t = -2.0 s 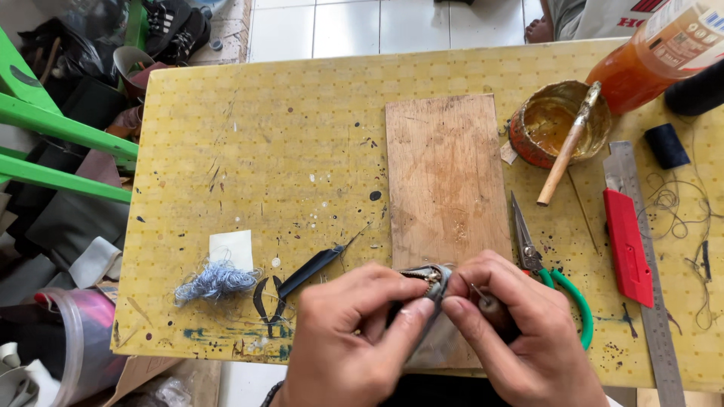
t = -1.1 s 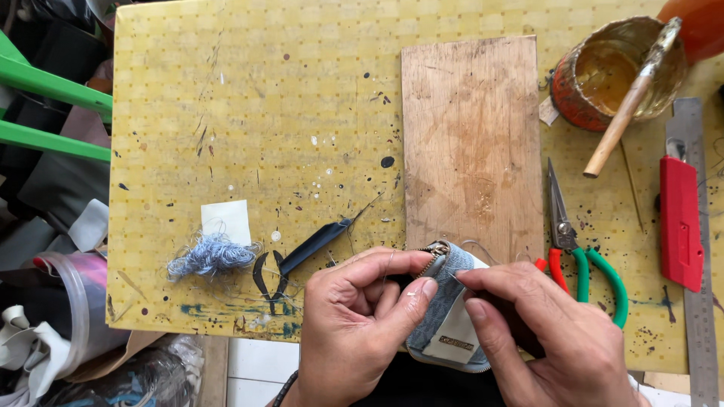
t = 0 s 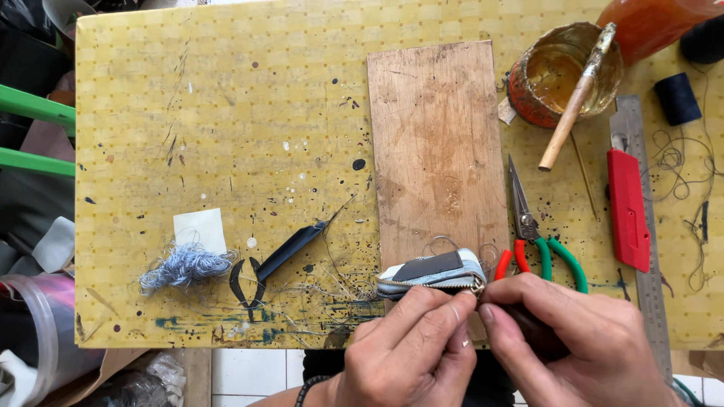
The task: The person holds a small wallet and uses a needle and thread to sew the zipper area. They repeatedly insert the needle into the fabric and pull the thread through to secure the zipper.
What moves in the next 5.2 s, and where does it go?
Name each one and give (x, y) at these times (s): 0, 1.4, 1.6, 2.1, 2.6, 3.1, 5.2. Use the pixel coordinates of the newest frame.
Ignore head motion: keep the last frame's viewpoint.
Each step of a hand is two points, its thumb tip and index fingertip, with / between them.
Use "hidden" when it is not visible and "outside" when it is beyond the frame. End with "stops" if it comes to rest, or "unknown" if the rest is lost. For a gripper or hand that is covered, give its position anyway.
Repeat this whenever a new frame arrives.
small denim zipper wallet: (432, 277) (409, 264) (405, 267) (416, 259) (415, 257) (419, 260) (401, 265)
wooden-handled sewing awl needle: (529, 328) (512, 303) (502, 311) (492, 310) (504, 310) (517, 289) (562, 271)
thin grey sewing thread: (452, 243) hidden (473, 257) (493, 252) (476, 258) (470, 266) (471, 235)
left hand: (452, 317)/(474, 303) (440, 316)/(448, 291) (411, 327)/(434, 299) (441, 327)/(432, 295) (416, 294)/(412, 272) (428, 300)/(417, 276) (392, 291)/(365, 323)
right hand: (491, 320)/(487, 309) (479, 305)/(480, 300) (464, 308)/(464, 301) (449, 283)/(452, 273) (462, 294)/(464, 292) (455, 298)/(476, 252) (542, 255)/(543, 235)

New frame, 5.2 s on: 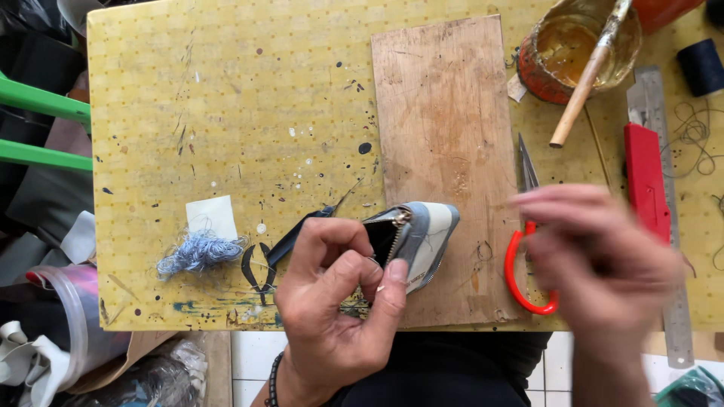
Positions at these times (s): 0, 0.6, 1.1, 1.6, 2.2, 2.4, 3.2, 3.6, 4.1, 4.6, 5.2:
small denim zipper wallet: (409, 243) (407, 251) (424, 246) (426, 245) (413, 245) (410, 246) (419, 232) (428, 234) (443, 251) (461, 249) (451, 246)
wooden-handled sewing awl needle: (577, 251) (498, 262) (498, 280) (496, 276) (470, 295) (462, 294) (519, 318) (522, 304) (562, 287) (572, 284) (555, 280)
thin grey sewing thread: (481, 215) (501, 191) (510, 203) (514, 202) (489, 202) (484, 200) (494, 197) (483, 194) (453, 195) (446, 199) (458, 201)
left hand: (400, 269)/(374, 300) (337, 270)/(354, 263) (411, 260)/(416, 250) (415, 260)/(418, 250) (393, 263)/(390, 245) (393, 266)/(390, 247) (450, 279)/(453, 262) (467, 284)/(469, 265) (445, 280)/(450, 259) (479, 337)/(490, 320) (458, 356)/(476, 343)
right hand: (556, 235)/(556, 215) (461, 253)/(466, 248) (438, 269)/(445, 260) (436, 264)/(442, 255) (439, 296)/(438, 259) (432, 290)/(421, 266) (477, 288)/(471, 273) (487, 285)/(485, 279) (511, 286)/(501, 273) (533, 285)/(524, 280) (516, 279)/(513, 270)

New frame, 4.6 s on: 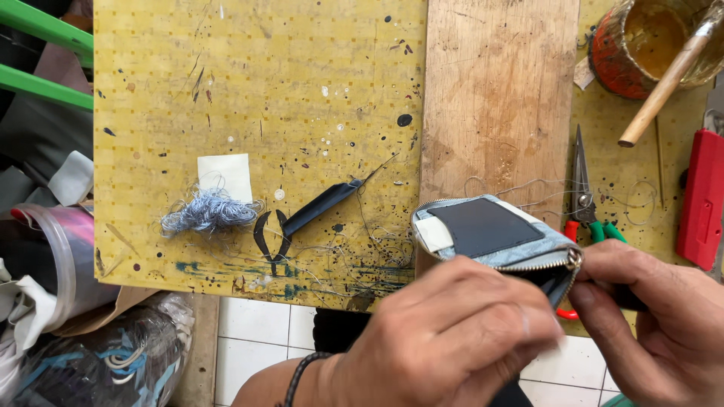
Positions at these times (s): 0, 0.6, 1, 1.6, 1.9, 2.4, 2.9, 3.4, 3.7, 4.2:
small denim zipper wallet: (498, 243) (488, 238) (462, 237) (466, 228) (475, 231) (487, 233) (456, 231) (501, 296) (509, 287) (494, 269)
wooden-handled sewing awl needle: (624, 296) (603, 289) (557, 296) (548, 308) (557, 299) (543, 303) (546, 264) (561, 252) (570, 192) (547, 304)
thin grey sewing thread: (523, 190) (542, 195) (551, 201) (572, 200) (569, 196) (552, 194) (576, 192) (528, 199) (510, 201) (538, 198)
left hand: (552, 355)/(561, 335) (528, 375)/(544, 360) (467, 290)/(504, 268) (494, 314)/(492, 286) (493, 288)/(485, 283) (498, 287)/(478, 281) (449, 270)/(454, 262) (489, 312)/(487, 277) (495, 306)/(483, 273) (469, 272)/(472, 247)
right hand: (577, 292)/(567, 284) (557, 283)/(555, 273) (516, 279)/(514, 279) (508, 268)/(510, 266) (521, 264)/(521, 264) (510, 296)/(511, 295) (493, 254)/(493, 233) (506, 232)/(501, 228) (537, 166)/(530, 153) (507, 289)/(507, 265)

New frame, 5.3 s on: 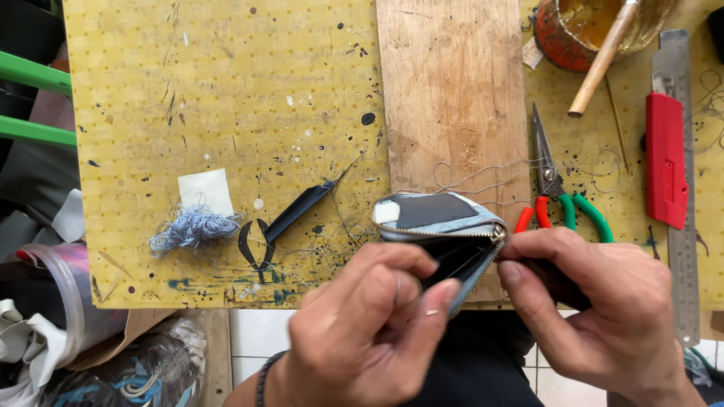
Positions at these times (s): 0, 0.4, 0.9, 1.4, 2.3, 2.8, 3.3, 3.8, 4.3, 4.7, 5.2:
small denim zipper wallet: (443, 235) (442, 241) (435, 229) (422, 229) (432, 219) (430, 215) (427, 215) (422, 215) (430, 216) (421, 214) (418, 224)
wooden-handled sewing awl needle: (554, 280) (549, 276) (529, 272) (515, 284) (546, 272) (507, 290) (519, 270) (525, 277) (520, 287) (519, 291) outside
thin grey sewing thread: (484, 177) (482, 179) (486, 179) (482, 179) (487, 187) (495, 188) (483, 200) (479, 207) (493, 204) (489, 192) (531, 168)
left hand: (456, 299)/(426, 301) (450, 354)/(452, 350) (438, 275)/(458, 249) (438, 283)/(450, 263) (433, 243)/(440, 223) (410, 257)/(417, 243) (419, 257)/(424, 236) (424, 255)/(414, 248) (431, 249)/(395, 297) (427, 264)/(396, 310) (415, 273)/(404, 295)
right hand: (506, 274)/(506, 267) (509, 279)/(507, 269) (494, 266)/(488, 264) (474, 266)/(480, 265) (515, 251)/(514, 248) (467, 286)/(467, 285) (471, 270)/(477, 269) (506, 283)/(508, 280) (487, 255)/(485, 246) (482, 291)/(469, 249) outside/(706, 24)

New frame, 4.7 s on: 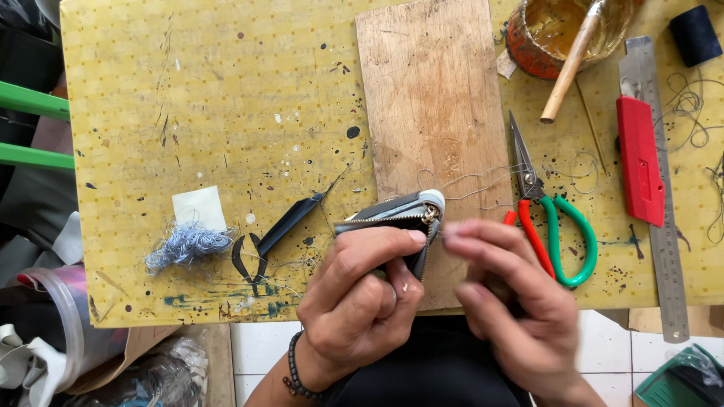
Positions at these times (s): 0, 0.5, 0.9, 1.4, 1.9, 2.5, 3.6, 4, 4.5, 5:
small denim zipper wallet: (398, 220) (395, 230) (333, 232) (345, 261) (340, 280) (351, 287) (400, 269) (414, 263) (406, 271) (398, 261)
wooden-handled sewing awl needle: (500, 292) (684, 192) (571, 217) (464, 241) (563, 156) (504, 239) (487, 275) (495, 276) (492, 277) (491, 269)
thin grey sewing thread: (464, 198) (496, 173) (490, 141) (394, 238) (448, 196) (423, 240) (460, 190) (467, 186) (475, 196) (474, 196)
left hand: (405, 268)/(378, 314) (394, 277)/(383, 298) (332, 242)/(320, 236) (366, 280)/(358, 270) (355, 292)/(351, 294) (363, 304)/(363, 307) (409, 295)/(394, 287) (396, 270)/(403, 250) (371, 275)/(402, 265) (369, 273)/(407, 254)
right hand: (465, 293)/(451, 253) (688, 122)/(647, 36) unknown

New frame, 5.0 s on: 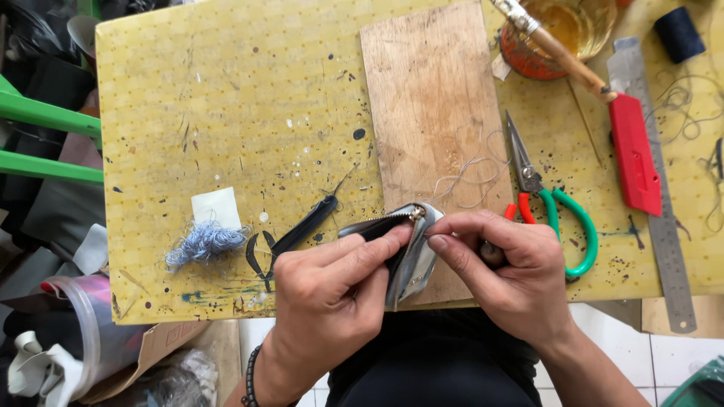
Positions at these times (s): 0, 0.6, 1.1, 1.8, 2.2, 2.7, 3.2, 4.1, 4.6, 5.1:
small denim zipper wallet: (402, 246) (421, 210) (416, 226) (415, 199) (415, 199) (427, 211) (448, 227) (427, 213) (437, 200) (435, 191)
wooden-handled sewing awl needle: (491, 253) (537, 180) (472, 262) (463, 238) (512, 270) (524, 262) (545, 238) (526, 254) (523, 252) (541, 257)
thin grey sewing thread: (469, 181) (472, 244) (473, 174) (460, 141) (460, 136) (468, 144) (429, 148) (450, 153) (471, 147) (482, 167)
left hand: (374, 257)/(409, 236) (388, 209)/(395, 199) (395, 234)/(400, 215) (389, 212)/(393, 200) (433, 232)/(438, 213) (452, 252)/(461, 227) (405, 256)/(411, 252) (446, 249)/(457, 229) (462, 255)/(455, 230) (455, 240)/(444, 234)
right hand: (435, 247)/(436, 240) (492, 180)/(493, 142) (436, 255)/(430, 226) (430, 234)/(421, 215) (467, 255)/(455, 232) (478, 255)/(477, 258) (502, 241)/(498, 240) (486, 251)/(481, 243) (486, 226)/(483, 224) (502, 248)/(496, 243)

